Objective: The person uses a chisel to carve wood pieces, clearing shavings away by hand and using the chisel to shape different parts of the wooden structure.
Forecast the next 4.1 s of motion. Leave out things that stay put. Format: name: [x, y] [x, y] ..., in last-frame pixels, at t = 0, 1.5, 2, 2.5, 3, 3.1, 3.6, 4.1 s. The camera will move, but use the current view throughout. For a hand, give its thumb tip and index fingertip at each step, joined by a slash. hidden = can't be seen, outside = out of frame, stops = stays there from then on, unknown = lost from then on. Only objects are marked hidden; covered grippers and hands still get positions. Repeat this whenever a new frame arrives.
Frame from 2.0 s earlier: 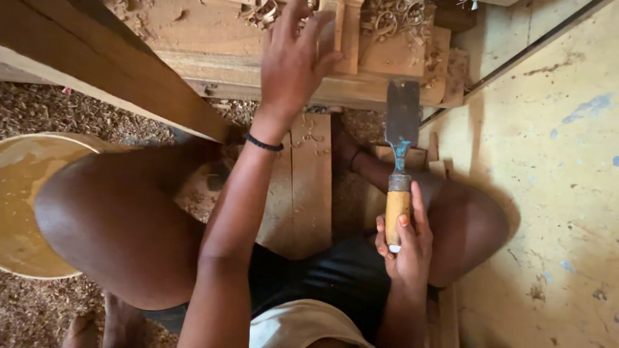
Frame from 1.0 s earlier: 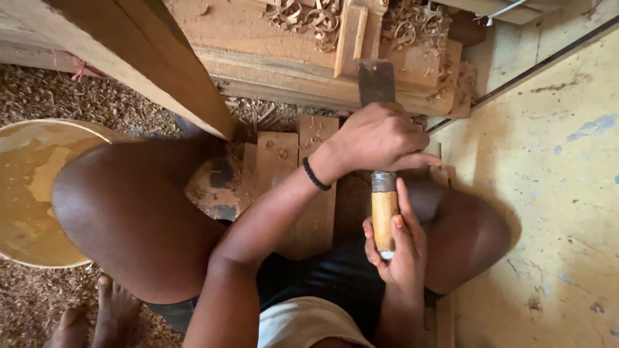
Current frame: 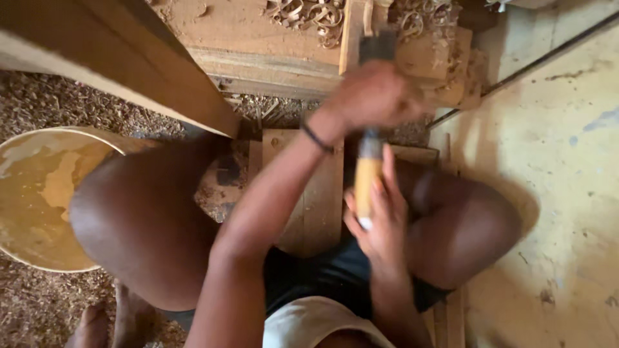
wide chisel with wooden handle: [371, 130] [395, 158] [394, 153] [383, 151] [375, 148] [374, 146] [372, 113] [411, 106]
left hand: [431, 110]/[412, 108] [457, 153]/[421, 147] [454, 144]/[413, 142] [445, 137]/[410, 136] [433, 133]/[402, 131] [431, 130]/[402, 130] [434, 90]/[415, 87] [420, 74]/[409, 63]
right hand: [380, 181]/[387, 148] [424, 213]/[412, 172] [423, 208]/[412, 168] [405, 205]/[400, 166] [387, 201]/[389, 166] [386, 198]/[389, 163] [381, 160]/[389, 129] [429, 162]/[426, 124]

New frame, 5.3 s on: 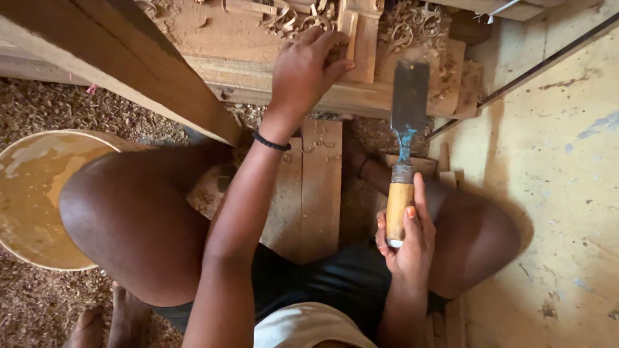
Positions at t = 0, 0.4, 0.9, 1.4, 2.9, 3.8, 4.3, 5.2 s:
wide chisel with wooden handle: [403, 153] [383, 156] [373, 158] [364, 156] [414, 140] [404, 147] [398, 158] [376, 155]
left hand: [353, 65]/[343, 38] [400, 105]/[383, 39] [430, 160]/[404, 145] [421, 148]/[386, 139] [360, 67]/[353, 32] [353, 65]/[344, 40] [354, 63]/[347, 31] [429, 148]/[394, 139]
right hand: [414, 209]/[417, 176] [401, 214]/[398, 178] [396, 218]/[389, 180] [382, 211]/[381, 176] [417, 185]/[424, 156] [413, 203]/[417, 172] [414, 217]/[413, 181] [407, 210]/[396, 173]

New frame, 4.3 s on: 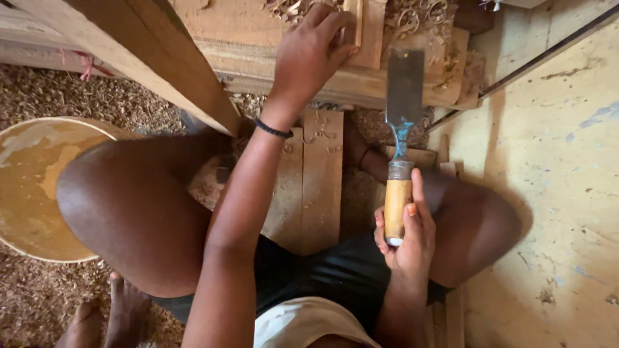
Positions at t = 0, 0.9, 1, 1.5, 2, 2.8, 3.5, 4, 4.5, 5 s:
wide chisel with wooden handle: [400, 148] [379, 144] [379, 145] [376, 147] [372, 147] [373, 147] [367, 141] [367, 103] [424, 145] [414, 146]
left hand: [358, 51]/[350, 17] [433, 138]/[397, 128] [433, 137]/[397, 129] [432, 129]/[397, 124] [426, 132]/[391, 127] [425, 131]/[389, 129] [421, 117]/[393, 115] [426, 93]/[411, 82] [376, 60]/[358, 32] [356, 57]/[345, 27]
right hand: [416, 207]/[415, 172] [410, 200]/[398, 163] [410, 200]/[398, 163] [404, 202]/[392, 167] [399, 201]/[389, 166] [401, 202]/[390, 166] [384, 193]/[382, 159] [386, 154]/[383, 121] [439, 196]/[436, 161] [430, 201]/[427, 168]

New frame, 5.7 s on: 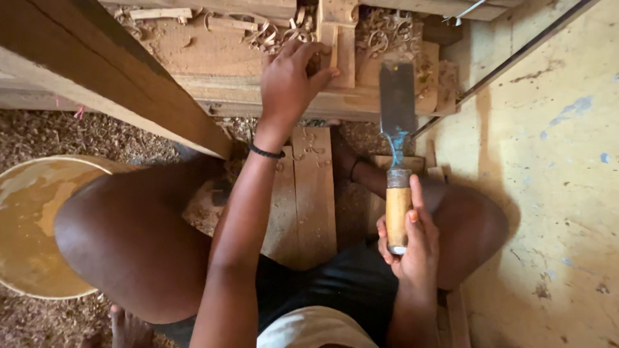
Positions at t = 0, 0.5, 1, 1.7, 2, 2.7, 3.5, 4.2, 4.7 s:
wide chisel with wooden handle: [398, 158] [371, 160] [364, 160] [341, 116] [355, 116] [386, 139] [384, 141] [412, 155] [364, 168]
left hand: [337, 73]/[323, 49] [405, 149]/[390, 110] [412, 155]/[387, 146] [386, 97]/[374, 94] [393, 101]/[374, 96] [337, 78]/[326, 42] [334, 74]/[322, 49] [370, 96]/[353, 40] [418, 168]/[391, 157]
right hand: [418, 213]/[413, 178] [399, 214]/[389, 178] [390, 211]/[380, 178] [352, 158]/[353, 131] [376, 164]/[372, 134] [383, 179]/[396, 154] [378, 180]/[383, 158] [408, 204]/[423, 171] [387, 218]/[379, 180]

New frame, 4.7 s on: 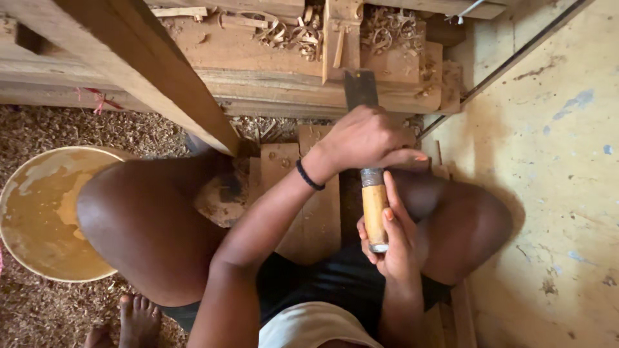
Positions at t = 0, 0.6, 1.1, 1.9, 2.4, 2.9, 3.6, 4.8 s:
wide chisel with wooden handle: [369, 160] [363, 154] [360, 155] [359, 116] [396, 120] [394, 134] [389, 134] [385, 133]
thin wooden strip: [339, 47] [339, 47] [339, 47] [339, 47] [339, 47] [354, 48] [346, 42] hidden
left hand: [422, 160]/[396, 149] [413, 146]/[391, 140] [411, 136]/[386, 133] [408, 95]/[399, 86] [357, 72]/[343, 57] [355, 75]/[342, 57] [332, 64]/[319, 54] outside
right hand: [392, 209]/[385, 174] [388, 202]/[380, 168] [373, 203]/[377, 169] [361, 155]/[370, 128] [409, 165]/[412, 136] [394, 176]/[406, 152] [381, 179]/[397, 154] [369, 180]/[392, 151]

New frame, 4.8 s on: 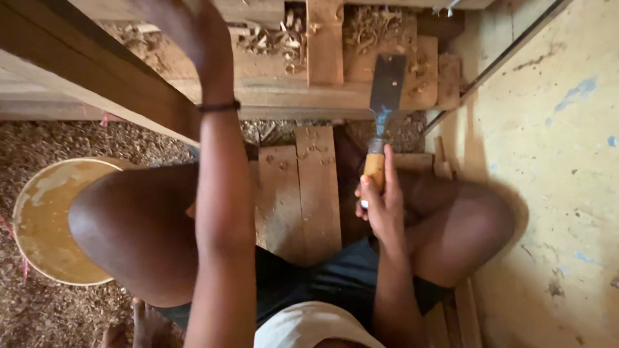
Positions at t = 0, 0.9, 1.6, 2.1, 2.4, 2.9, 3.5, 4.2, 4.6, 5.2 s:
wide chisel with wooden handle: [379, 131] [379, 130] [378, 131] [376, 131] [376, 132] [375, 132] [377, 131] [383, 131] [385, 129] [399, 135]
thin wooden strip: hidden hidden [242, 53] [257, 56] [272, 53] [295, 47] [319, 41] [328, 44] [328, 44] hidden
left hand: outside [221, 46]/[209, 29] [233, 49]/[231, 47] [256, 55]/[248, 64] [325, 57]/[322, 62] [287, 54]/[285, 62] [325, 45]/[310, 60] [320, 50]/[300, 43] [331, 66]/[308, 39] [366, 78]/[336, 26]
right hand: [364, 180]/[388, 149] [361, 180]/[388, 148] [360, 180]/[388, 148] [358, 181]/[387, 148] [356, 183]/[387, 151] [353, 185]/[385, 153] [357, 182]/[386, 151] [369, 179]/[392, 154] [369, 177]/[396, 151] [403, 186]/[412, 162]

